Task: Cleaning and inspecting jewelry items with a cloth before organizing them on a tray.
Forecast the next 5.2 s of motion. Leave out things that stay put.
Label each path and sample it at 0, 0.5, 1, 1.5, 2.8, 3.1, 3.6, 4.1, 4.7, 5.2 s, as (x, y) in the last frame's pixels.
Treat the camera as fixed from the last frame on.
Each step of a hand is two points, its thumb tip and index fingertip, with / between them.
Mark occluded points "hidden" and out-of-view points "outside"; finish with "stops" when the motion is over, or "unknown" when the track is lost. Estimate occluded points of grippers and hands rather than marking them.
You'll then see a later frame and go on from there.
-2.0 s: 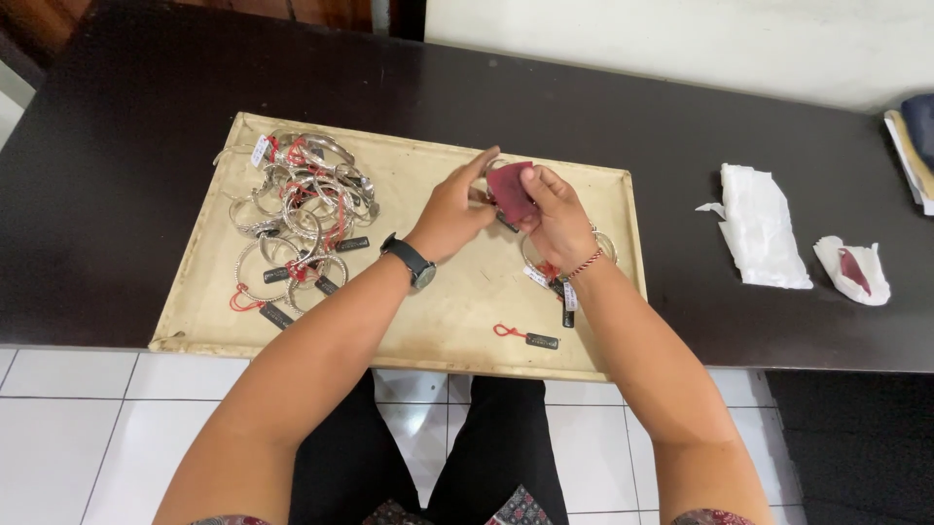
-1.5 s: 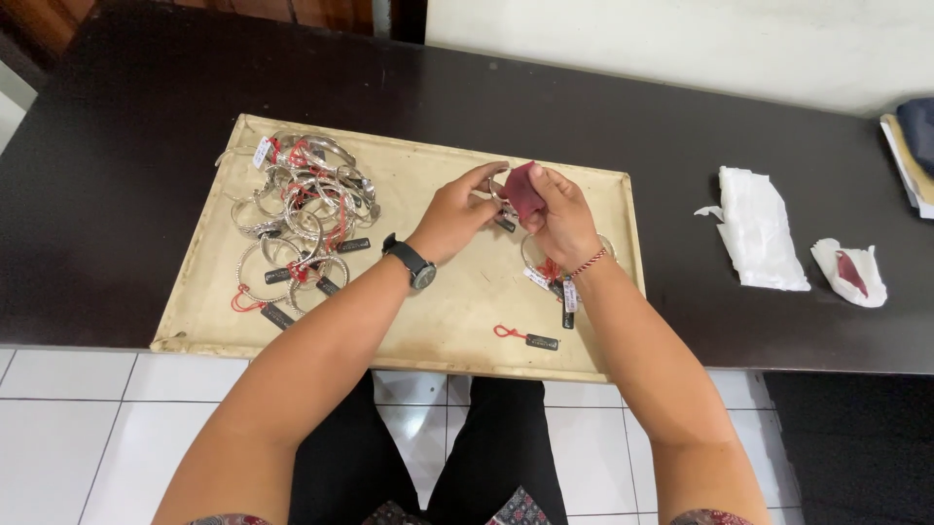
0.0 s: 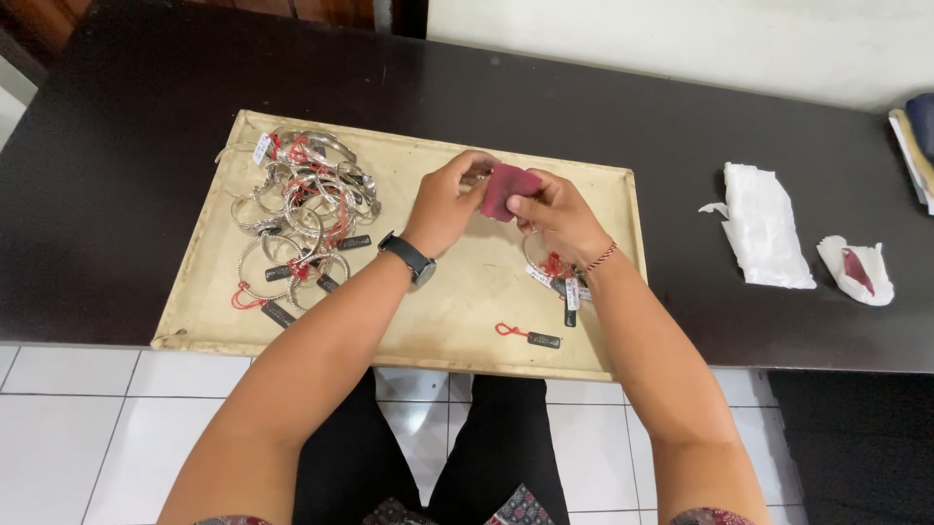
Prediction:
maroon polishing cloth: (509, 191) (518, 180) (517, 180) (514, 183) (519, 175) (519, 177) (560, 150) (526, 182) (527, 192) (551, 168)
silver cuff bracelet with tag: (483, 181) (487, 180) (487, 182) (486, 184) (502, 200) (500, 198) stops
left hand: (491, 176)/(499, 161) (502, 174)/(501, 157) (497, 181)/(503, 165) (492, 182)/(502, 160) (496, 187)/(501, 190) (495, 186)/(496, 188) (492, 178)/(496, 181) (496, 181)/(502, 190) (497, 178)/(501, 184) (493, 174)/(500, 180)
right hand: (510, 203)/(513, 197) (521, 187)/(518, 186) (516, 188)/(517, 190) (512, 189)/(515, 188) (523, 185)/(533, 193) (520, 183)/(528, 188) (558, 154)/(564, 148) (519, 180)/(525, 181) (518, 186)/(526, 184) (543, 166)/(550, 165)

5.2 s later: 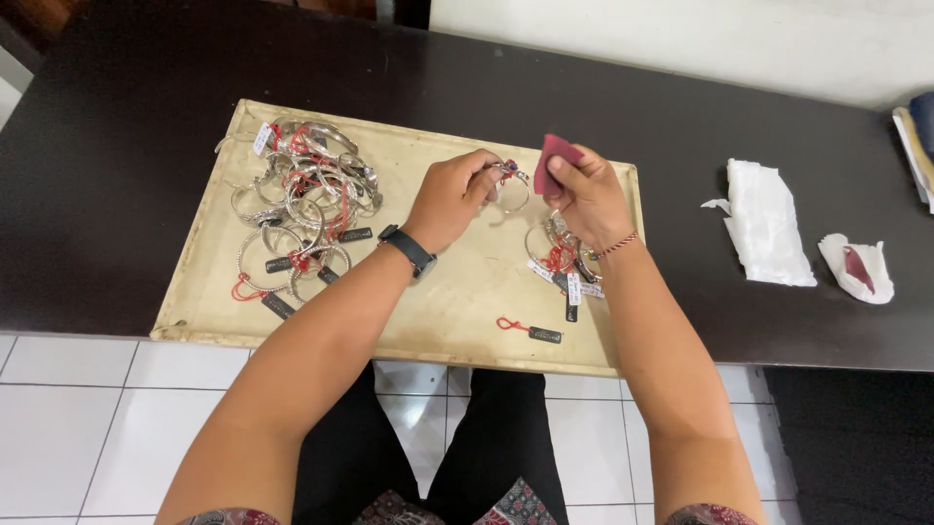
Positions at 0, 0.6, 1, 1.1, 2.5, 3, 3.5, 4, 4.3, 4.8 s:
maroon polishing cloth: (555, 163) (523, 198) (522, 201) (518, 203) (523, 196) (525, 195) (528, 198) (528, 192) (532, 187) (524, 191)
silver cuff bracelet with tag: (506, 187) (497, 200) (497, 205) (499, 203) (493, 186) (496, 184) (499, 182) (501, 181) (502, 173) (501, 196)
left hand: (497, 168)/(503, 175) (498, 186)/(500, 193) (498, 188)/(501, 194) (496, 190)/(500, 195) (494, 174)/(502, 185) (494, 173)/(503, 180) (496, 167)/(505, 176) (498, 167)/(506, 171) (493, 156)/(501, 163) (503, 181)/(503, 184)
right hand: (547, 161)/(553, 160) (511, 194)/(508, 188) (512, 197)/(509, 195) (515, 191)/(511, 192) (515, 183)/(512, 175) (516, 179)/(519, 172) (522, 181)/(521, 169) (525, 177)/(523, 175) (524, 176)/(522, 180) (516, 178)/(518, 173)

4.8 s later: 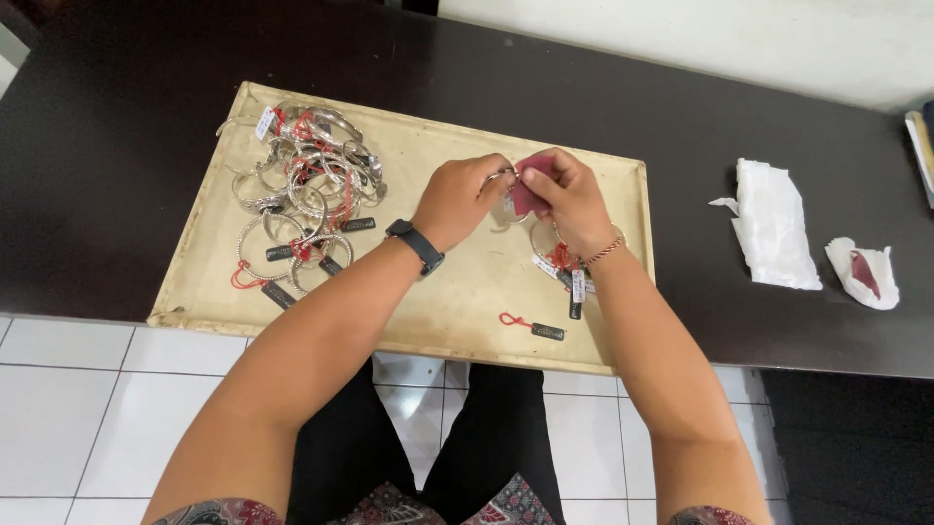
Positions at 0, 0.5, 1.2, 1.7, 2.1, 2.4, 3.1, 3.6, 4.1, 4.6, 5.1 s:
maroon polishing cloth: (531, 185) (529, 187) (532, 185) (537, 165) (528, 191) (534, 194) (536, 190) (562, 177) (514, 182) (524, 179) (525, 186)
right hand: (524, 171)/(526, 167) (523, 178)/(528, 173) (519, 177)/(528, 175) (535, 166)/(537, 167) (527, 174)/(530, 162) (522, 178)/(521, 161) (535, 171)/(535, 170) (558, 180)/(553, 158) (514, 179)/(516, 173) (526, 175)/(527, 178) (523, 177)/(521, 168)

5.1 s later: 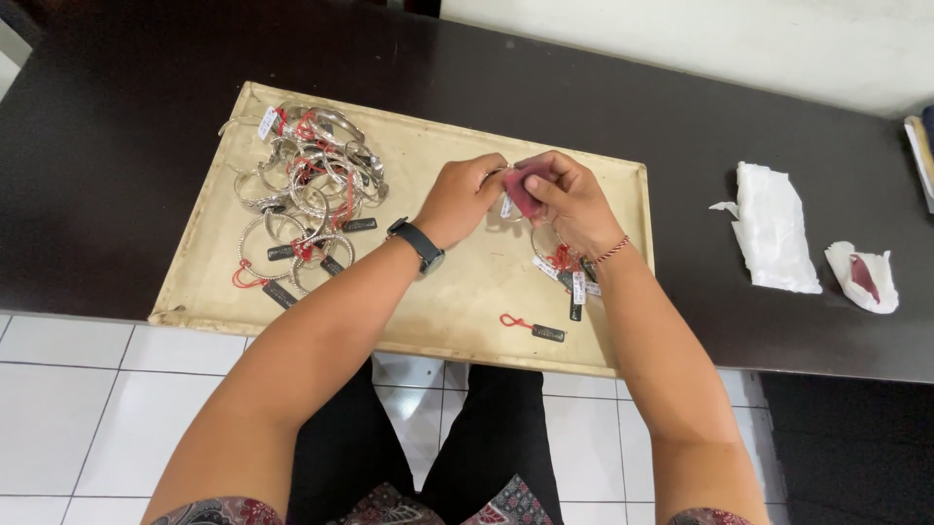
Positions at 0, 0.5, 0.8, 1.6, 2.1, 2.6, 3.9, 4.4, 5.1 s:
maroon polishing cloth: (527, 187) (543, 169) (575, 152) (527, 175) (531, 172) (519, 176) (551, 162) (522, 185) (542, 172)
silver cuff bracelet with tag: (508, 194) (514, 187) (514, 184) (508, 199) (513, 195) (512, 207) (510, 167) (505, 186) (509, 174)
left hand: (505, 170)/(510, 178) (506, 164)/(508, 183) (505, 160)/(508, 181) (504, 178)/(513, 196) (500, 169)/(508, 193) (507, 174)/(509, 191) (500, 165)/(508, 178) (501, 179)/(507, 198) (515, 190)/(517, 200)
right hand: (525, 178)/(523, 169) (538, 167)/(539, 163) (573, 150)/(575, 143) (528, 173)/(533, 168) (535, 167)/(537, 167) (517, 178)/(525, 169) (553, 157)/(555, 152) (517, 178)/(517, 162) (536, 171)/(535, 162)

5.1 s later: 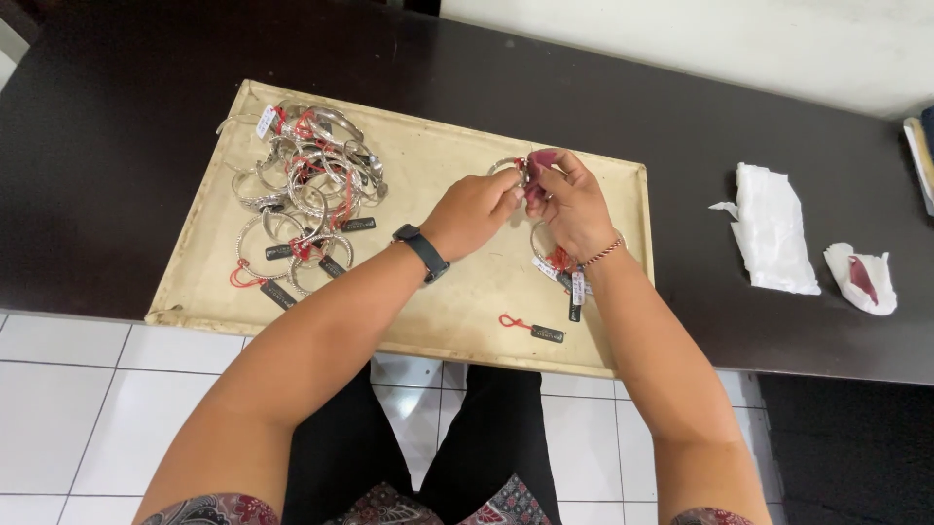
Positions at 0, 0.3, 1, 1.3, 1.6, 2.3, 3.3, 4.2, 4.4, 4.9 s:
silver cuff bracelet with tag: (509, 174) (503, 171) (510, 178) (506, 165) (510, 193) (512, 195) (501, 196) (503, 191) (513, 202) (512, 192)
left hand: (515, 190)/(517, 200) (522, 198)/(520, 205) (522, 200)/(529, 198) (494, 150)/(493, 141) (500, 165)/(497, 173) (507, 172)/(507, 188) (495, 160)/(502, 174) (498, 158)/(502, 180) (507, 172)/(508, 193) (500, 163)/(492, 195)
right hand: (536, 171)/(535, 161) (529, 174)/(534, 164) (531, 168)/(536, 167) (532, 162)/(538, 154) (523, 173)/(526, 176) (526, 169)/(527, 171) (512, 189)/(518, 174) (513, 183)/(522, 171) (522, 175)/(529, 174) (522, 168)/(530, 167)

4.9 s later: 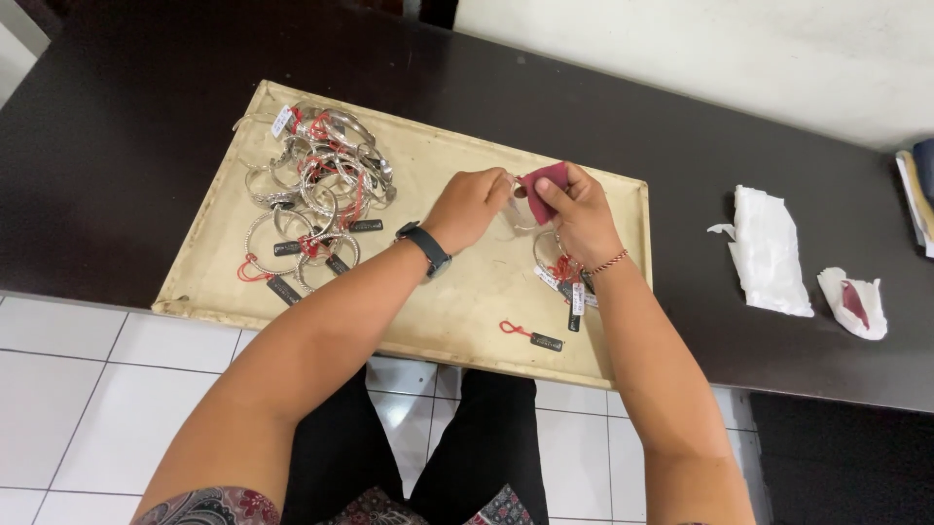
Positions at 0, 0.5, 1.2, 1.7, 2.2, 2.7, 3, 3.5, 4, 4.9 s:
maroon polishing cloth: (544, 190) (561, 180) (543, 192) (574, 173) (534, 195) (542, 194) (549, 190) (554, 181) (557, 188) (551, 193)
silver cuff bracelet with tag: (518, 201) (520, 200) (523, 190) (529, 185) (513, 201) (523, 193) (532, 191) (533, 188) (534, 193) (529, 188)
left hand: (508, 173)/(498, 203) (504, 172)/(494, 203) (516, 178)/(514, 207) (517, 177)/(515, 206) (511, 176)/(508, 204) (517, 178)/(517, 203) (525, 193)/(528, 214) (529, 195)/(543, 195) (531, 200)/(538, 206) (526, 205)/(527, 212)
right hand: (529, 179)/(537, 178) (564, 170)/(561, 165) (530, 187)/(534, 175) (578, 159)/(581, 153) (525, 189)/(525, 191) (533, 185)/(530, 178) (544, 174)/(539, 172) (550, 169)/(548, 171) (550, 171)/(558, 173) (545, 179)/(549, 183)

